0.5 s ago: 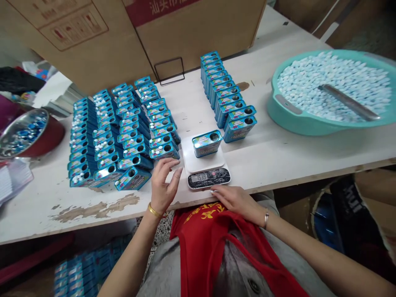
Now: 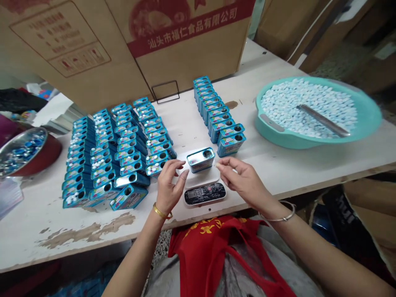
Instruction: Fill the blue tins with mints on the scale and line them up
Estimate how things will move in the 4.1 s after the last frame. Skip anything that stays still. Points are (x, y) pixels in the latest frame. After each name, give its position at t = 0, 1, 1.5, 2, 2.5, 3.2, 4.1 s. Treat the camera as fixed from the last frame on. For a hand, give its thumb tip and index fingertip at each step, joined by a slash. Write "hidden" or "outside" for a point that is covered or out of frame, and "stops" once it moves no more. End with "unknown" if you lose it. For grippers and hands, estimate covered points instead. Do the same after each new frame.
blue mint tin: (201, 160) (201, 160) (197, 154) (177, 88) (183, 91) stops
blue mint tin: (157, 169) (157, 169) (157, 169) (157, 169) (157, 169) (185, 158) (197, 159)
left hand: (188, 171)/(188, 164) (190, 168)/(190, 156) (202, 153)/(202, 143) (181, 86)/(179, 81) (177, 100)/(179, 92) (187, 162)/(181, 164) (165, 177)/(165, 170)
right hand: (218, 165)/(216, 169) (213, 142)/(207, 142) (243, 167)/(236, 171) unknown

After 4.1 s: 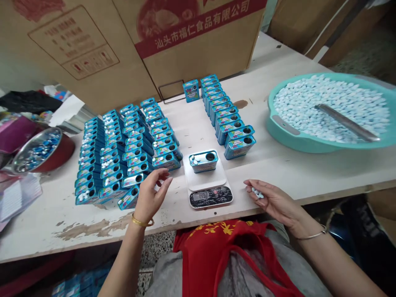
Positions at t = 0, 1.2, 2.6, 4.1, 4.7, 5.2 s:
left hand: (171, 179)/(170, 173) (176, 177)/(177, 174) (173, 181)/(175, 179) (195, 164)/(197, 162) (227, 181)/(233, 180) (187, 158)/(190, 152)
right hand: (251, 183)/(246, 182) (200, 151)/(201, 152) (213, 148)/(211, 146) (217, 171)/(214, 177) (221, 166)/(222, 177) (248, 173)/(244, 175)

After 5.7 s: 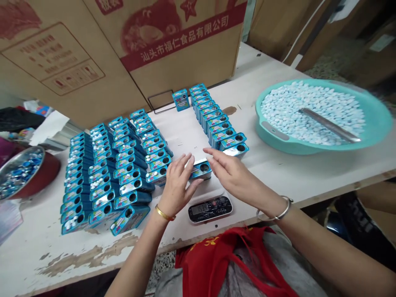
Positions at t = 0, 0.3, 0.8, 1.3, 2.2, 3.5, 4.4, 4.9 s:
blue mint tin: (200, 171) (198, 173) (177, 115) (179, 102) (182, 105) stops
blue mint tin: (158, 175) (158, 175) (158, 175) (158, 175) (199, 175) (197, 179) stops
handful of white mints: hidden hidden hidden hidden (251, 196) hidden (218, 196) (217, 194)
left hand: (201, 182)/(199, 159) (202, 183)/(199, 163) (177, 119)/(176, 111) (180, 104)/(180, 96) (201, 179)/(198, 180) (187, 196)/(179, 177) (194, 190)/(205, 187) (192, 189)/(200, 184)
right hand: (207, 160)/(199, 155) (196, 161)/(192, 165) (231, 175)/(231, 186) unknown

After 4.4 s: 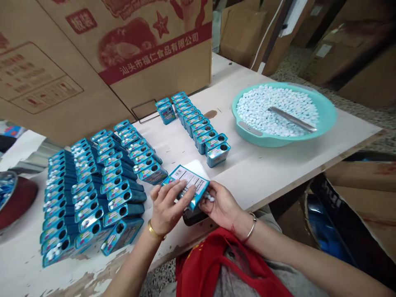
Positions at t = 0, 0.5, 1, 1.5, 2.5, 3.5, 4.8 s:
blue mint tin: (187, 185) (186, 186) (189, 185) (188, 178) (193, 177) stops
handful of white mints: (209, 197) (207, 196) (211, 193) (222, 191) (252, 224) (232, 190) (242, 235)
left hand: (185, 195)/(194, 191) (184, 195)/(191, 189) (185, 194)/(192, 185) (191, 186)/(184, 176) (248, 224)/(248, 219) (195, 178)/(201, 170) (240, 232)/(236, 230)
right hand: (204, 184)/(202, 185) (204, 183)/(203, 187) (206, 182)/(207, 185) (218, 181)/(213, 181) (240, 210)/(233, 203) (227, 179)/(220, 174) (230, 219)/(231, 216)

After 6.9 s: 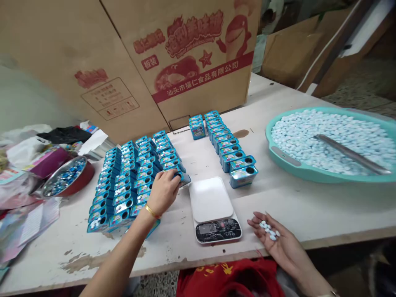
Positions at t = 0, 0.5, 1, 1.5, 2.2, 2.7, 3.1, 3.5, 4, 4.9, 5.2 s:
blue mint tin: (181, 179) (211, 192) (209, 194) (209, 194) (209, 194) (209, 194) (211, 192) (200, 155) (198, 130) (200, 134) (200, 134)
handful of white mints: (269, 230) (275, 245) (267, 244) (227, 189) (220, 180) hidden hidden hidden hidden hidden hidden
left hand: (183, 182)/(182, 184) (217, 198)/(214, 183) (183, 212)/(183, 210) (183, 216)/(184, 214) (183, 218)/(184, 217) (184, 212)/(184, 202) (218, 210)/(215, 190) (205, 159)/(204, 150) (200, 132)/(198, 124) (212, 192)/(214, 189) (217, 196)/(213, 177)
right hand: (261, 216)/(257, 214) (267, 231)/(263, 228) (257, 234)/(254, 232) (218, 194)/(219, 193) (215, 186)/(215, 187) (246, 200)/(246, 203) (235, 203)/(236, 208) (244, 204)/(246, 216) unknown

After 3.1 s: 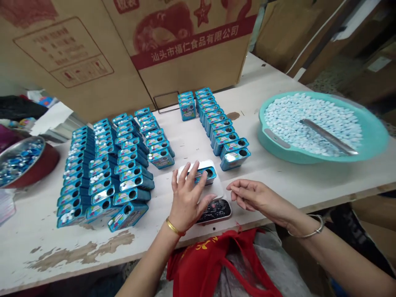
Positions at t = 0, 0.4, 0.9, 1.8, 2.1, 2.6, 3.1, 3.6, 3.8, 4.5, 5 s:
blue mint tin: (204, 176) (191, 136) (187, 110) (190, 114) stops
blue mint tin: hidden hidden hidden (207, 174) (205, 172) (203, 175) (203, 175) (205, 177) (203, 178) (197, 179) (199, 174)
handful of white mints: hidden hidden hidden hidden hidden hidden hidden (214, 195) (222, 199) (219, 193) (238, 199)
left hand: (212, 193)/(209, 174) (197, 141)/(196, 131) (189, 112)/(188, 103) (206, 176)/(207, 172) (211, 179)/(208, 160) (170, 196)/(168, 194) (183, 192)/(182, 180) (199, 186)/(211, 176) (199, 191)/(213, 189) (192, 189)/(202, 183) (199, 183)/(192, 167)
right hand: (230, 186)/(229, 191) (236, 186)/(236, 197) unknown

